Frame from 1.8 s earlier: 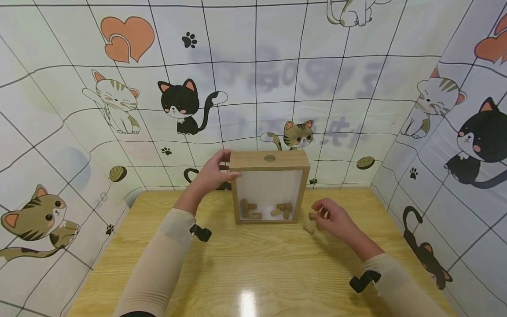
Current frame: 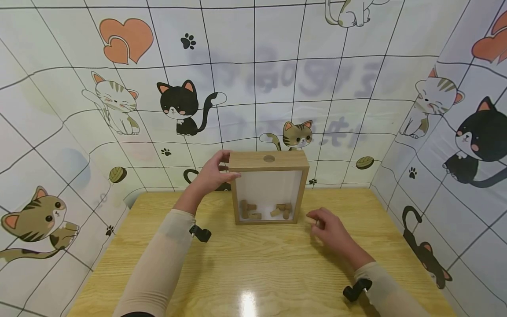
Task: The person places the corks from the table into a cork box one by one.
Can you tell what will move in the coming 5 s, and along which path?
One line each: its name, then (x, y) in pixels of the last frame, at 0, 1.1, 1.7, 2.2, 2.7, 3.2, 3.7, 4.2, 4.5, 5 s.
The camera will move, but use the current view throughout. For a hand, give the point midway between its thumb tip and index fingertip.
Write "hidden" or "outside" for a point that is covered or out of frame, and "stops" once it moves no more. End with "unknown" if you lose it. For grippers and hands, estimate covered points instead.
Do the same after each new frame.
light tan cork: (310, 221) (320, 187) (317, 170) (309, 163) (292, 156) (279, 154) (272, 154) (270, 156) (270, 158) hidden
right hand: (313, 221) (323, 187) (321, 170) (313, 164) (297, 158) (284, 153) (279, 153) (274, 154) stops

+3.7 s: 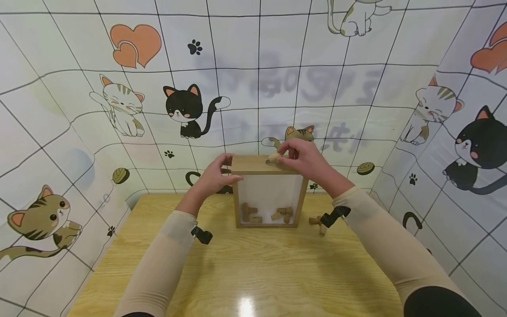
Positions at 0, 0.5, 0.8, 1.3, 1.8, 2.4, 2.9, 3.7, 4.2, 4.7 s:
right hand: (281, 157) (276, 158) (276, 160) (276, 160) (287, 156) (320, 173) (328, 199) (326, 226) (326, 229) (326, 232)

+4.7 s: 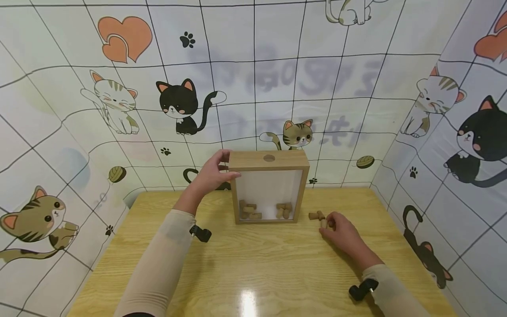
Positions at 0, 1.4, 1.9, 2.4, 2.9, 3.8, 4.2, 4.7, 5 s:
light tan cork: (324, 224) (326, 191) (324, 177) (323, 166) (320, 157) (282, 153) (274, 153) (270, 155) (270, 158)
right hand: (326, 227) (329, 191) (328, 176) (328, 167) (324, 157) (290, 152) (280, 150) (275, 152) (275, 153)

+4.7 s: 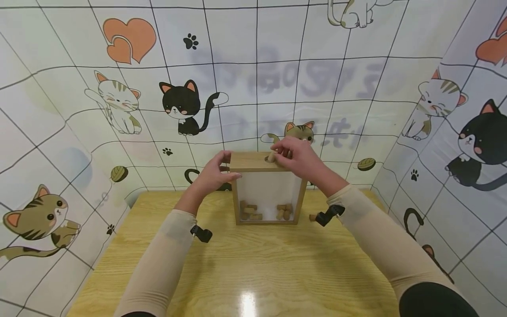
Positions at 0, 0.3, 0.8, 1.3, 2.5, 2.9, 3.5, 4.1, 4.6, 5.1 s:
light tan cork: (272, 157) (271, 159) (272, 183) (272, 209) stops
short brown cork: (321, 217) (321, 217) (321, 217) (321, 217) (321, 217) (321, 216) (322, 214) (327, 214) (329, 206) (329, 197)
right hand: (276, 153) (276, 154) (287, 152) (316, 164) (324, 214) (322, 215) (322, 218) (327, 217) (331, 207) (331, 198)

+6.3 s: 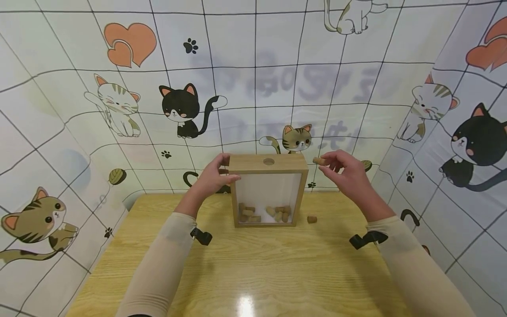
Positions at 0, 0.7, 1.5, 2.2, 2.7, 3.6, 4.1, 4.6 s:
short brown cork: (318, 161) (295, 155) (276, 155) (272, 157) hidden hidden hidden hidden
right hand: (325, 164) (301, 155) (279, 153) (274, 156) (277, 155) (320, 178) (317, 202) (315, 216)

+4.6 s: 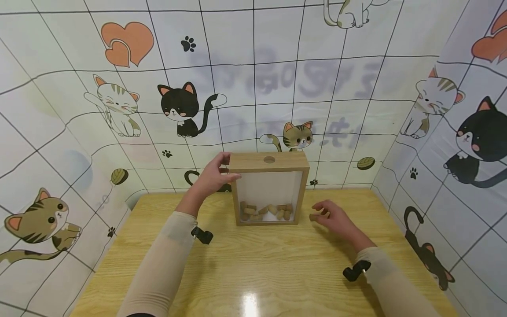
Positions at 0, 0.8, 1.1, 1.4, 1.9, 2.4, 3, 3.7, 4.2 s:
short brown cork: (314, 217) (316, 216) (320, 215) (322, 212) (321, 196) (322, 170) (317, 153) (296, 148) (282, 152)
right hand: (317, 213) (316, 217) (320, 218) (321, 214) (319, 197) (322, 169) (318, 153) (298, 148) (285, 147)

